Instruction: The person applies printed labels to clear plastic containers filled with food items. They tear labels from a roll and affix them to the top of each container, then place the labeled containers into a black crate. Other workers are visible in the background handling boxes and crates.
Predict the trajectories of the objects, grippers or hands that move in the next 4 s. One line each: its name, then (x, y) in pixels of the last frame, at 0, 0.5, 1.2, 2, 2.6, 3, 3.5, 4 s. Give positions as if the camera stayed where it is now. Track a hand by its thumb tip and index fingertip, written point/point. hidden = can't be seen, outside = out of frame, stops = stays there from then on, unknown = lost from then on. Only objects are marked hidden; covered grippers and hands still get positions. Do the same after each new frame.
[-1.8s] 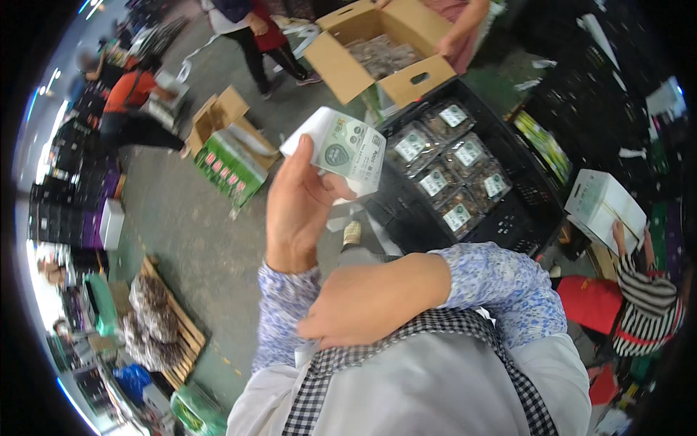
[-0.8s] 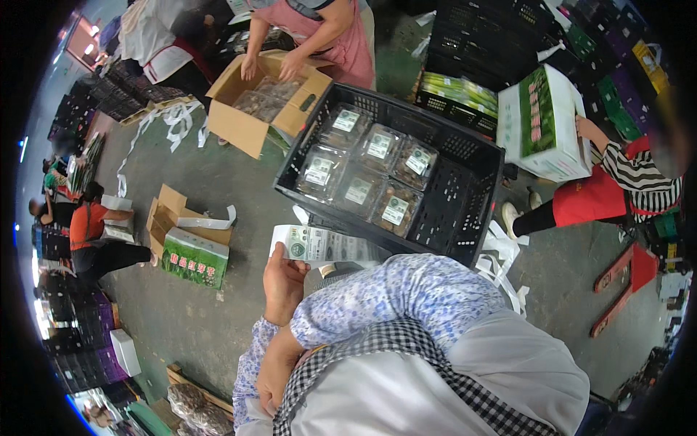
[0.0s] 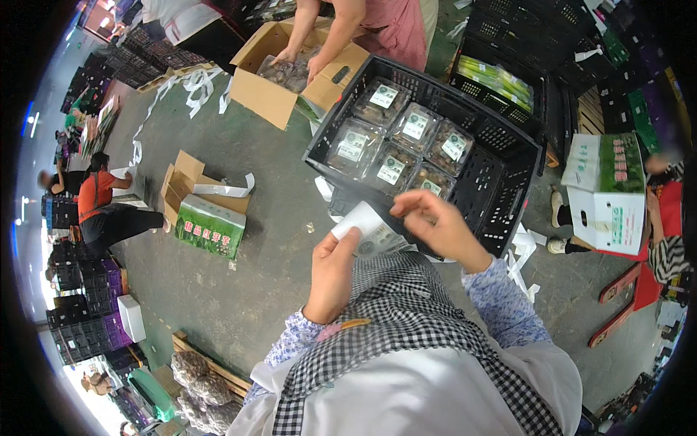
strip of printed labels: (367, 230) (308, 233) (289, 247) (379, 243) (349, 226) (344, 223) (337, 222) (359, 206)
left hand: (352, 230)/(362, 221) (271, 230)/(293, 206) (250, 241)/(266, 221) (364, 235)/(382, 230) (315, 219)/(330, 214) (313, 216)/(329, 211) (314, 216)/(329, 213) (333, 210)/(352, 204)
right hand: (410, 214)/(404, 202) (349, 245)/(344, 235) (372, 223)/(362, 211) (396, 257)/(387, 247) (413, 168)/(416, 161) (403, 165)/(405, 157) (398, 169)/(400, 150) (365, 229)/(378, 223)

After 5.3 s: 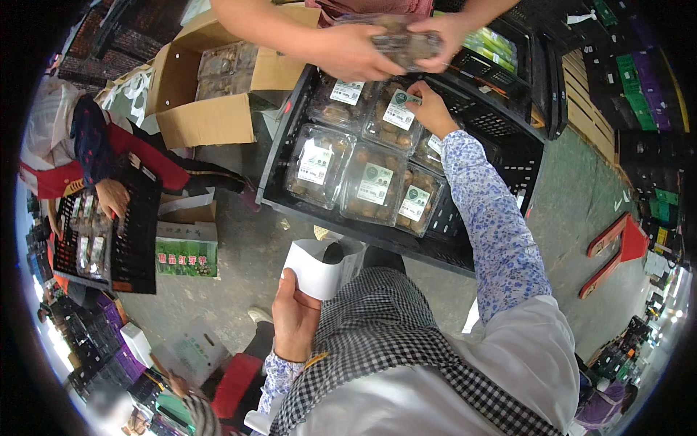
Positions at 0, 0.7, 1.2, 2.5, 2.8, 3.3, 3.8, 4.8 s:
strip of printed labels: (321, 268) (322, 269) (373, 274) (357, 270) (351, 268) (355, 274) (358, 280) (404, 300)
green and white label: hidden hidden hidden (435, 285) (471, 220) (458, 225) stops
left hand: (285, 270)/(299, 257) (295, 268)/(308, 253) (356, 278)/(371, 263) (327, 261)/(343, 250) (327, 263)/(342, 252) (332, 269)/(347, 259) (333, 276)/(347, 265) (382, 297)/(399, 278)
right hand: (407, 105)/(411, 93) (389, 120)/(399, 91) (388, 278)/(388, 264) (453, 264)/(459, 250) (477, 217)/(477, 207) (463, 217)/(463, 210) (460, 217)/(461, 207) (415, 319)/(420, 310)

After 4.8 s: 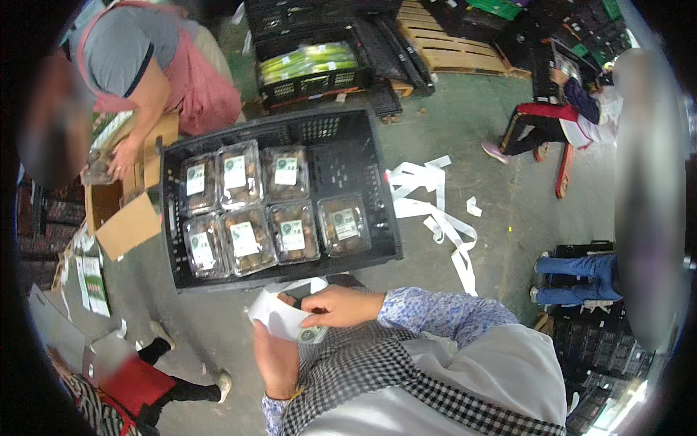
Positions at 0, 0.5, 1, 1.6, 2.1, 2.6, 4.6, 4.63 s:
strip of printed labels: (285, 316) (298, 325) (305, 324) (285, 335) (278, 319) (282, 302) stops
left hand: (255, 321)/(272, 300) (272, 323)/(281, 306) (276, 326)/(288, 314) (263, 327)/(283, 311) (277, 321)/(290, 314) (276, 304)/(291, 294) (258, 303)/(275, 293) (258, 304)/(276, 293)
right hand: (305, 327)/(315, 318) (488, 129)/(483, 131) (428, 207)/(428, 204) (315, 326)/(307, 319) (315, 328)/(305, 325) (313, 310)/(302, 305) (328, 174)/(328, 172) (319, 184)/(321, 185)

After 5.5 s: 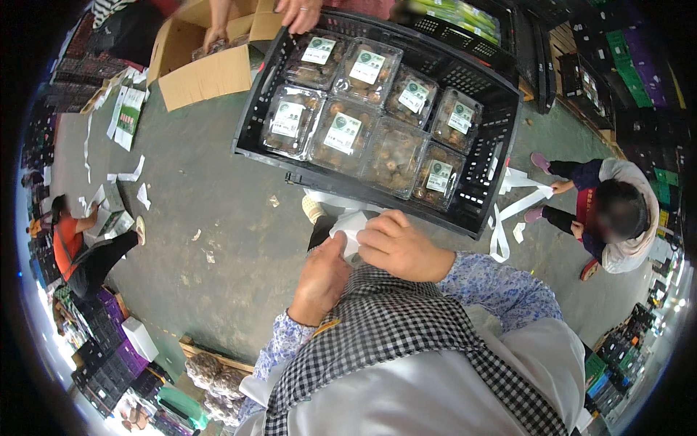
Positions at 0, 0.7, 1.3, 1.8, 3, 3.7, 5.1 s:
strip of printed labels: (350, 232) (333, 234) (328, 236) (327, 240) (344, 232) (332, 230) (369, 220)
left hand: (339, 233)/(353, 230) (300, 228)/(318, 221) (299, 227)/(318, 218) (298, 235)/(318, 226) (336, 234)/(359, 228) (302, 227)/(319, 217) (355, 226)/(367, 225)
right hand: (375, 261)/(368, 252) (410, 156)/(411, 146) (399, 155)/(403, 141) (357, 155)/(358, 147) (373, 264)/(367, 254) (429, 88)/(429, 83) (385, 238)/(394, 216)

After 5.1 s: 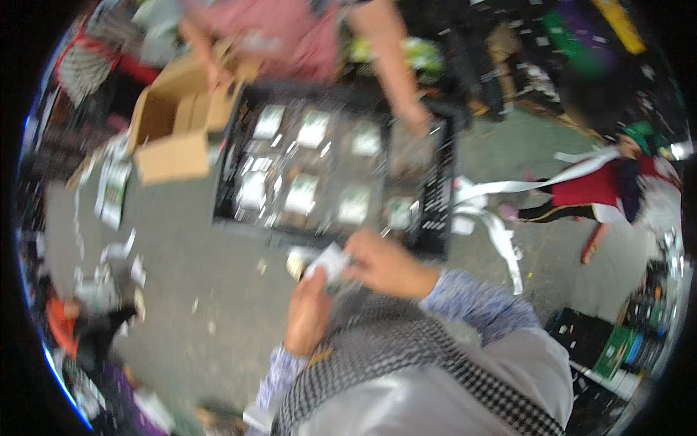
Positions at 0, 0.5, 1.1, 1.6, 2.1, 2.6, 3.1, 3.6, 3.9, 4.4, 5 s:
strip of printed labels: (329, 263) (343, 263) (343, 260) (331, 265) (333, 265) (335, 267) (333, 269) (333, 274) (329, 283) (318, 294) (329, 295)
green and white label: hidden hidden (592, 76) (422, 155) (413, 152) (411, 151) (409, 150) (413, 145) stops
left hand: (319, 270)/(331, 268) (333, 260)/(353, 254) (316, 248)/(336, 240) (301, 257)/(321, 251) (305, 258)/(319, 252) (307, 257)/(322, 252) (306, 261)/(321, 256) (306, 268)/(321, 259) (302, 276)/(319, 266) (290, 288)/(308, 275) (300, 290)/(315, 273)
right hand: (345, 275)/(349, 255) (366, 286)/(361, 279) (576, 82)/(590, 71) (425, 146)/(425, 139) (415, 144)/(413, 138) (410, 149)/(411, 139) (417, 147)/(420, 141) (405, 163)/(394, 171) (372, 201)/(385, 204) (354, 224)/(357, 219) (341, 302)/(338, 290)

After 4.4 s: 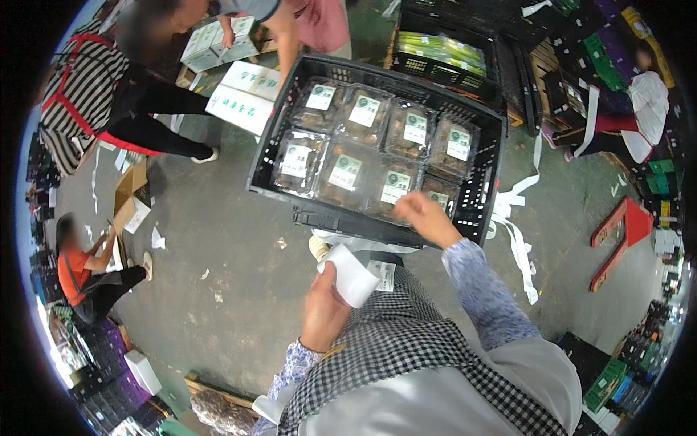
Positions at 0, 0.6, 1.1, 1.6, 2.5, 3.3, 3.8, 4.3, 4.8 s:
strip of printed labels: (353, 275) (369, 276) (386, 269) (393, 270) (332, 327) (243, 328) (238, 317) (225, 321) (260, 356)
long folded strip of labels: hidden hidden hidden outside hidden (276, 407) (300, 315) (231, 342) (197, 375)
left hand: (326, 264)/(345, 255) (342, 266)/(357, 252) (341, 269)/(358, 245) (337, 266)/(352, 247) (283, 318)/(295, 308) (213, 315)/(190, 294) (218, 319)/(206, 296) (207, 325)/(206, 307) (263, 374)/(240, 314)
right hand: (397, 210)/(398, 206) (381, 284)/(377, 273) (439, 273)/(436, 269) unknown

